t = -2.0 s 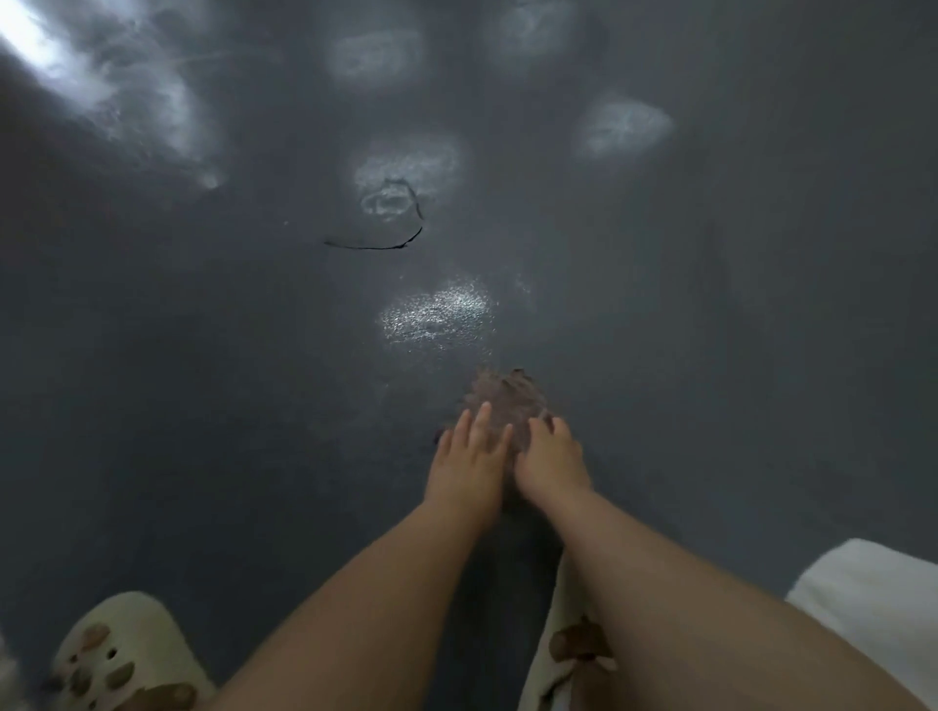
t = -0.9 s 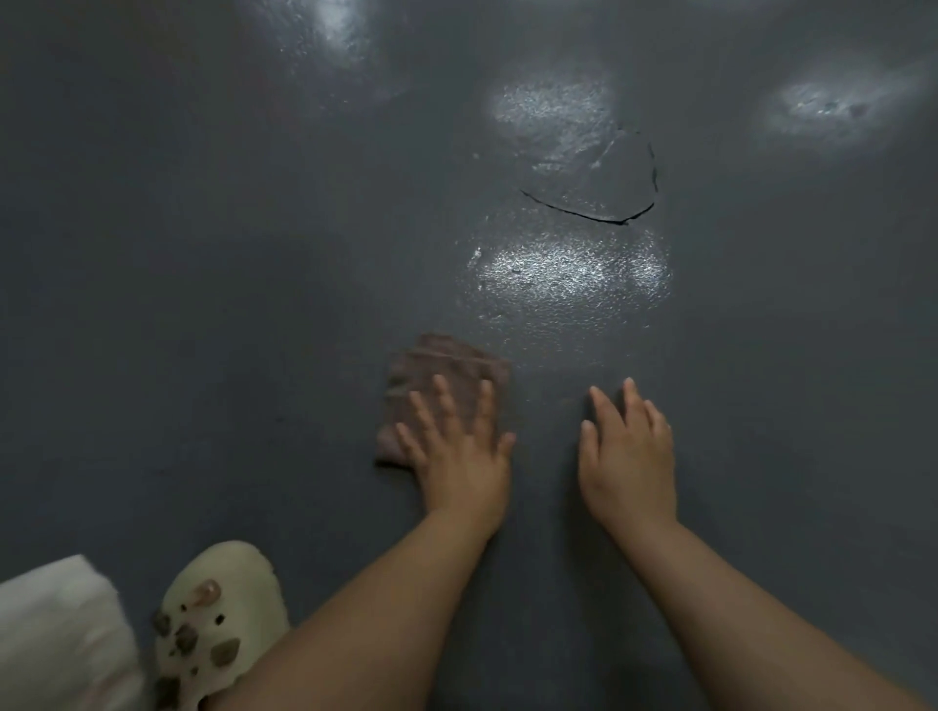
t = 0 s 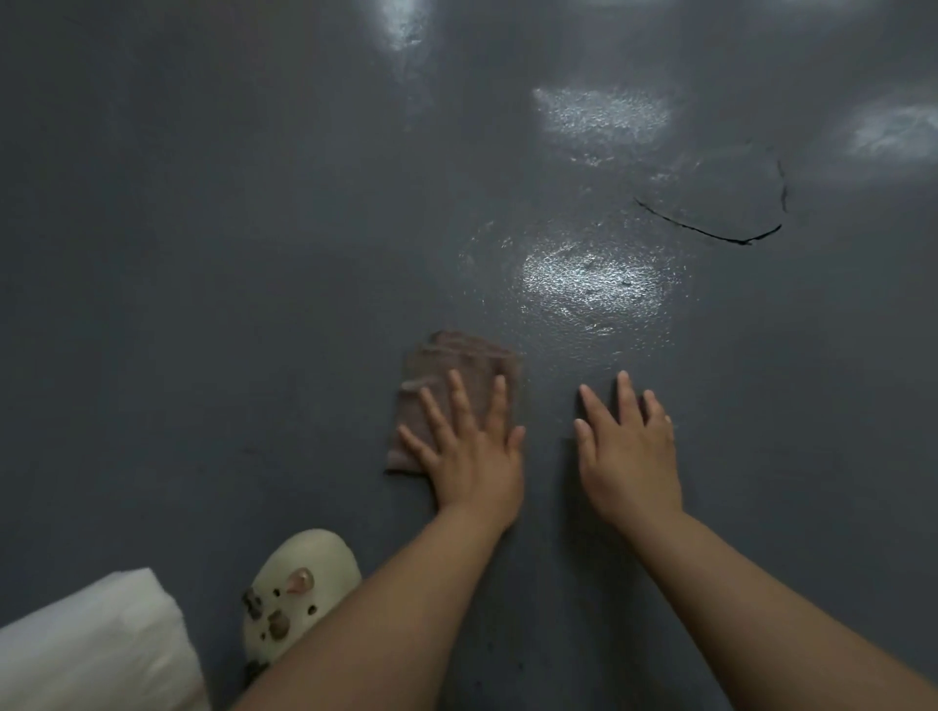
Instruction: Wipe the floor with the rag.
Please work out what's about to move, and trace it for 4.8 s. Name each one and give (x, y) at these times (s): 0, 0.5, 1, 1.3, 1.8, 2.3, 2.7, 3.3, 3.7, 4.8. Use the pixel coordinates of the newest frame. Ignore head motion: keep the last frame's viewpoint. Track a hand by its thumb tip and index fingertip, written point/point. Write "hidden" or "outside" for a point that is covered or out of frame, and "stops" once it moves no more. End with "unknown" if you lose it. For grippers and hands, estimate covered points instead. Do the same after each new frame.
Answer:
brown folded rag: (454, 405) (368, 307) (502, 465) (290, 447) (290, 446) (83, 508) (238, 443) (196, 510) (294, 512) (294, 487)
left hand: (514, 423)/(488, 369) (409, 308)/(384, 271) (547, 523)/(549, 467) (333, 453)/(301, 412) (352, 440)/(315, 394) (127, 466)/(87, 458) (287, 433)/(260, 392) (254, 468)/(204, 454) (339, 525)/(310, 471) (354, 484)/(318, 436)
right hand: (576, 419)/(583, 380) (575, 423)/(583, 383) (573, 436)/(579, 397) (509, 503)/(513, 456) (394, 497)/(399, 440) (356, 498)/(364, 436) (359, 496)/(366, 436) (401, 500)/(379, 442) (435, 533)/(420, 465) (436, 511)/(433, 476)

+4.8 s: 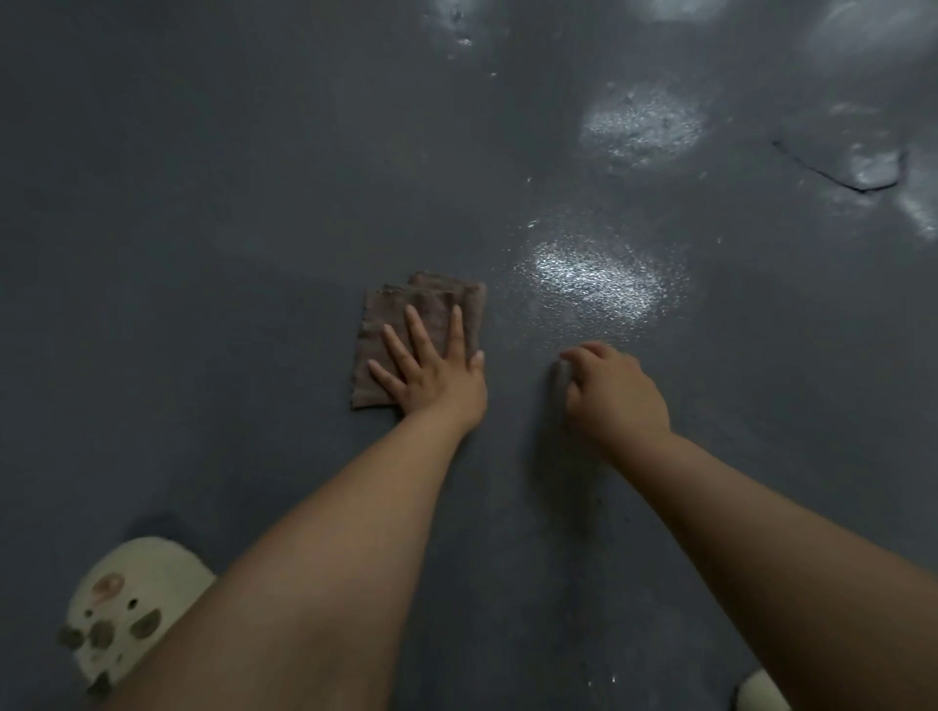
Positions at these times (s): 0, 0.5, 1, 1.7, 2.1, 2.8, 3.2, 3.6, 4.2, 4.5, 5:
brown folded rag: (421, 343) (602, 384) (270, 393) (180, 444) (354, 510) (459, 470) (489, 468) (649, 428) (693, 449) (643, 563) (645, 472)
left hand: (478, 349)/(449, 300) (644, 448)/(652, 380) (315, 409)/(286, 366) (234, 426)/(190, 403) (411, 544)/(389, 496) (522, 535)/(509, 492) (417, 518)/(406, 447) (515, 573)/(503, 453) (564, 580)/(562, 452) (559, 579)/(556, 461) (556, 578)/(555, 462)
right hand: (571, 372)/(561, 349) (632, 376)/(640, 341) (432, 435)/(420, 374) (411, 450)/(395, 398) (408, 451)/(395, 399) (513, 428)/(500, 370) (429, 509)/(472, 454) (609, 436)/(636, 387) (654, 459)/(670, 411) (590, 587)/(610, 536) (587, 492)/(604, 446)

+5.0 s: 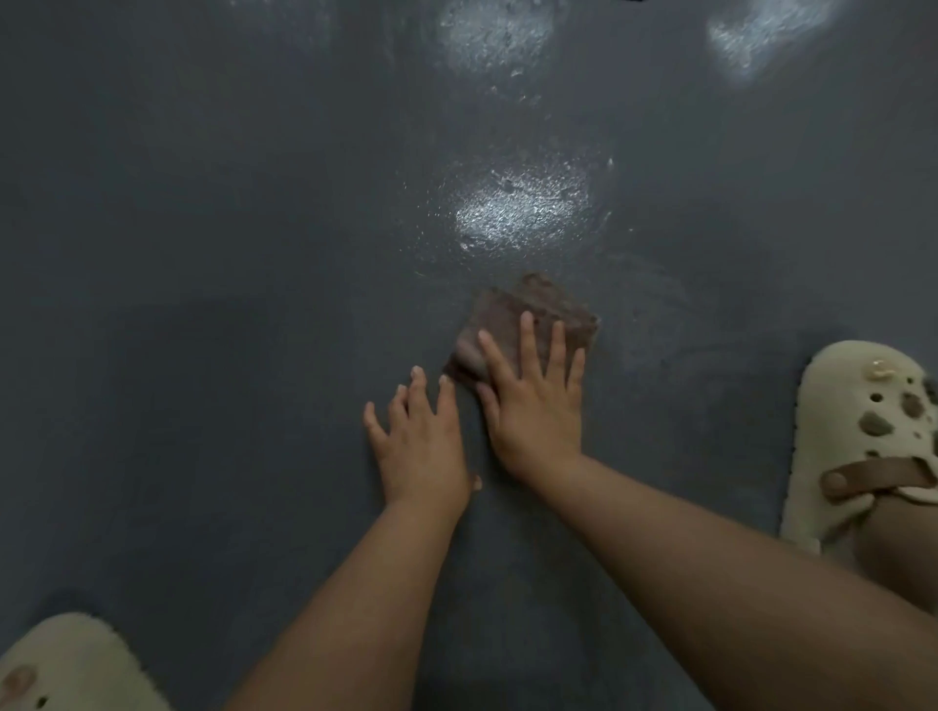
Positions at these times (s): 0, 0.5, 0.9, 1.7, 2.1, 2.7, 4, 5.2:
brown folded rag: (523, 340) (602, 221) (571, 228) (576, 140) (542, 90) (405, 402) (691, 210) (661, 449)
left hand: (477, 467)/(438, 365) (477, 468)/(436, 363) (477, 465)/(436, 360) (510, 394)/(446, 294) (503, 393)/(445, 293) (404, 488)/(382, 463) (613, 477)/(547, 381) (606, 469)/(549, 379)
right hand: (476, 380)/(482, 333) (558, 247)/(570, 199) (546, 260)/(543, 208) (557, 161)/(558, 119) (509, 111)/(511, 72) (417, 451)/(384, 432) (691, 242)/(664, 199) (694, 521)/(639, 485)

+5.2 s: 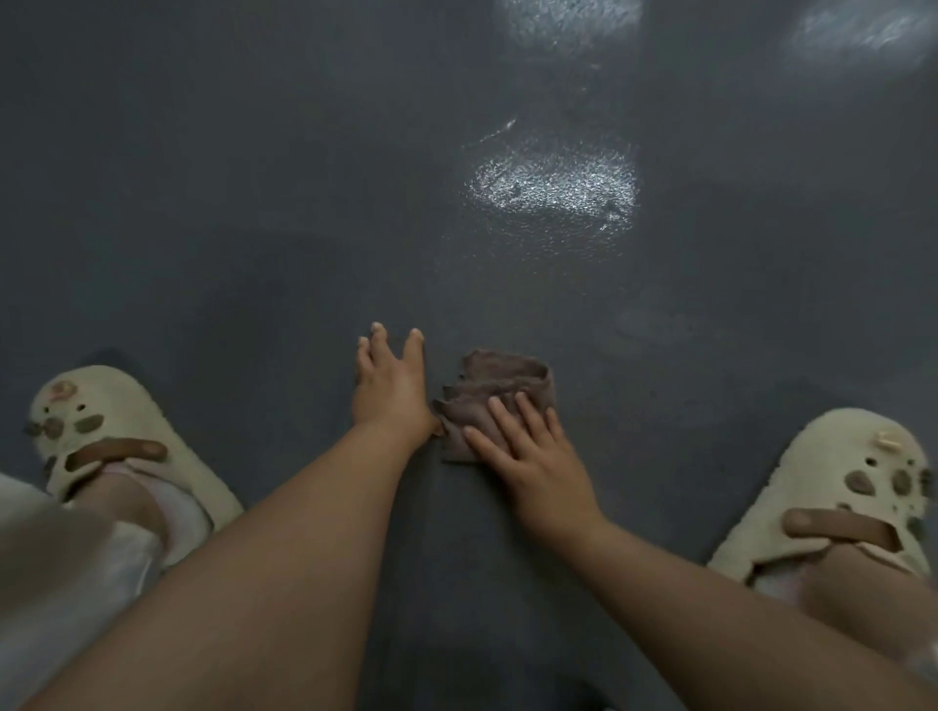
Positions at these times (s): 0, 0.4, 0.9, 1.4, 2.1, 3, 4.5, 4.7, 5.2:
brown folded rag: (497, 406) (527, 282) (527, 332) (630, 333) (684, 381) (788, 419) (820, 451) (801, 445) (849, 309)
left hand: (443, 414)/(410, 322) (417, 399)/(392, 324) (467, 397)/(441, 322) (594, 425)/(578, 310) (571, 420)/(572, 322) (636, 404)/(622, 330) (792, 449)/(783, 398) (848, 455)/(835, 383) (913, 346)/(895, 270)
right hand: (503, 473)/(471, 435) (511, 315)/(491, 268) (547, 373)/(520, 354) (642, 378)/(615, 349) (667, 425)/(654, 380) (804, 426)/(807, 400) (899, 512)/(917, 487) (877, 521)/(904, 487) (845, 513)/(869, 487)

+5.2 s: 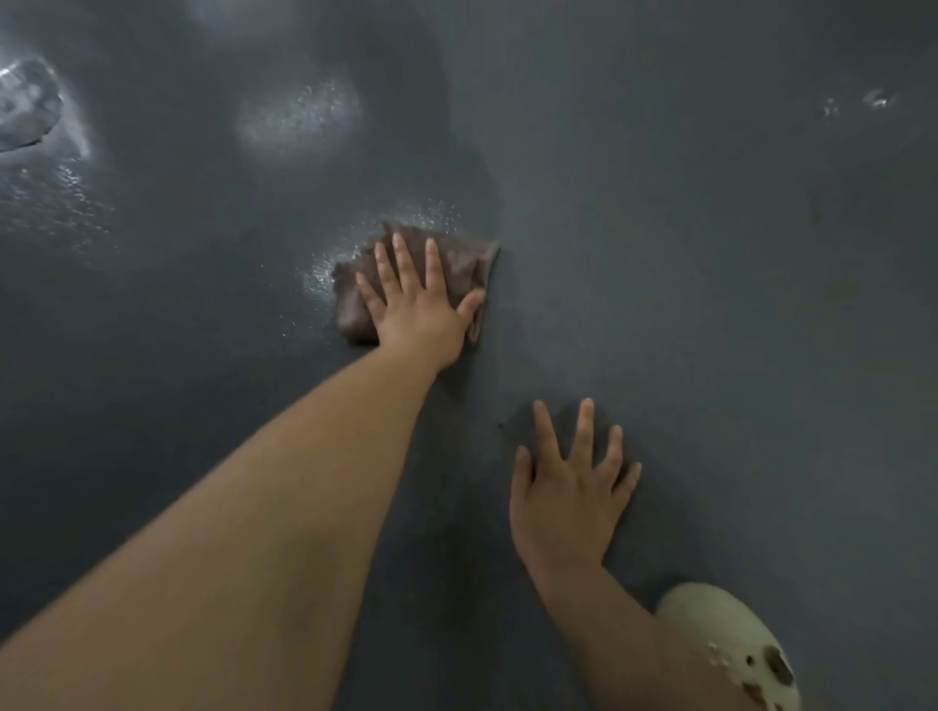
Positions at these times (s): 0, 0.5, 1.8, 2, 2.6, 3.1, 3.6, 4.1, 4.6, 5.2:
brown folded rag: (415, 287) (504, 420) (625, 418) (627, 450) (630, 462) (590, 525) (619, 536) (654, 461) (519, 563) (607, 561)
left hand: (477, 287)/(425, 236) (519, 487)/(514, 428) (660, 474)/(678, 422) (629, 510)/(663, 447) (457, 632)/(468, 483) (455, 629)/(468, 482) (453, 634)/(467, 482) (452, 626)/(465, 481) (383, 662)/(381, 514) (417, 706)/(408, 547)
right hand: (521, 461)/(536, 419) (585, 439)/(595, 416) (665, 449)/(678, 434) (660, 462)/(672, 442) (562, 463)/(621, 420) (527, 520)/(579, 473) (558, 525)/(616, 490) (596, 444)/(643, 406) (457, 589)/(488, 523) (546, 557)/(596, 514)

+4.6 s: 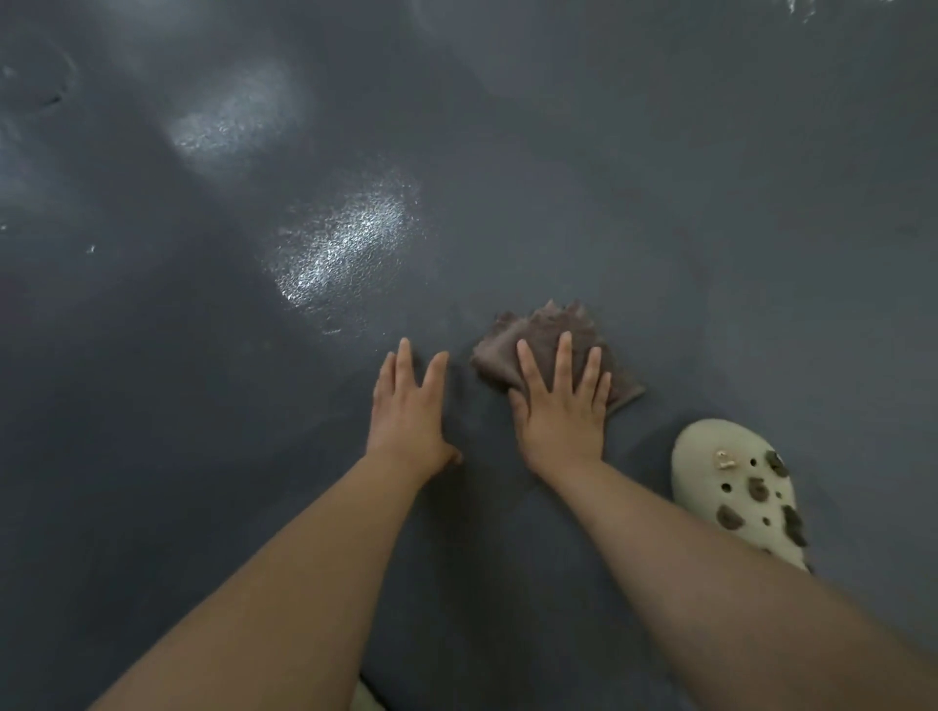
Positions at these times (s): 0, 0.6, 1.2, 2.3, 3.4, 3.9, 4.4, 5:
brown folded rag: (555, 362) (625, 351) (657, 242) (517, 338) (303, 500) (282, 338) (128, 470) (289, 484)
left hand: (463, 452)/(438, 344) (496, 476)/(466, 358) (510, 434)/(493, 327) (394, 579)/(329, 461) (242, 587)/(169, 499) (239, 628)/(153, 522) (237, 622)/(130, 554) outside/(108, 629)
right hand: (511, 387)/(525, 343) (576, 360)/(610, 319) (607, 231)/(638, 202) (477, 362)/(488, 313) (275, 564)/(258, 512) (265, 372)/(250, 326) (104, 536)/(76, 499) (283, 531)/(269, 485)

